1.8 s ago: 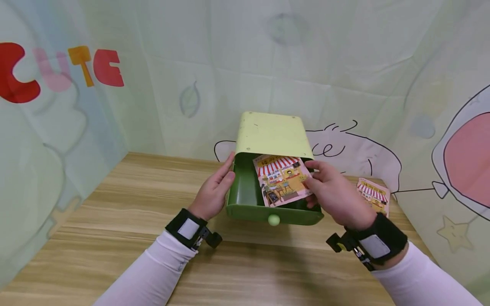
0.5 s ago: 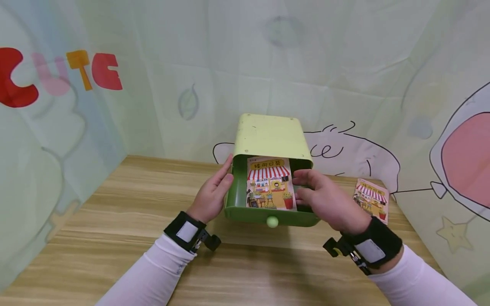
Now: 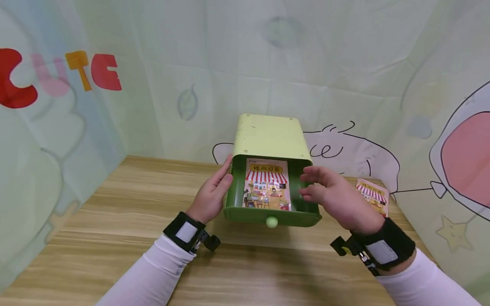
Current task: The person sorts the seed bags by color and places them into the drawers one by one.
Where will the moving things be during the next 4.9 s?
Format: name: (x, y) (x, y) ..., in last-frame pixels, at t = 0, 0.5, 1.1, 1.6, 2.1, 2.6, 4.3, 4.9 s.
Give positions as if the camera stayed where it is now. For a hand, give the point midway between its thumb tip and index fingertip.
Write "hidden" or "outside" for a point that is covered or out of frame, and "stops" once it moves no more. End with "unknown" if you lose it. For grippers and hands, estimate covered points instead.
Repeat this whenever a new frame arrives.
pink seed bag: (374, 195) (374, 195) (374, 195) (369, 195) (369, 194) (366, 196) (352, 195) (350, 181)
right hand: (295, 178) (316, 164) (355, 187) (354, 206) (349, 210) (349, 210) (352, 196) (358, 177)

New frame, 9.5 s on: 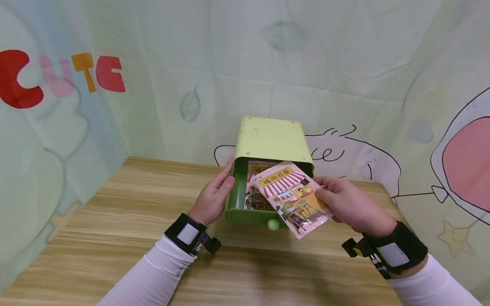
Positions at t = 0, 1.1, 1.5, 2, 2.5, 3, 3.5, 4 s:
pink seed bag: (292, 199) (287, 186) (282, 183) (276, 187) (268, 184) stops
right hand: (301, 186) (295, 176) (291, 176) (285, 180) (287, 184) (281, 198) (267, 235) (265, 236)

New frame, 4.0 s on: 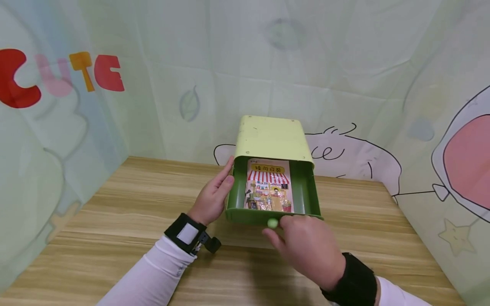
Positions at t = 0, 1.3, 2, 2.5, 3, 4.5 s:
green drawer with round knob: (273, 206) (273, 195) (274, 185) (273, 178) (273, 174) hidden
right hand: (265, 235) (268, 218) (268, 202) (268, 194) (267, 187) unknown

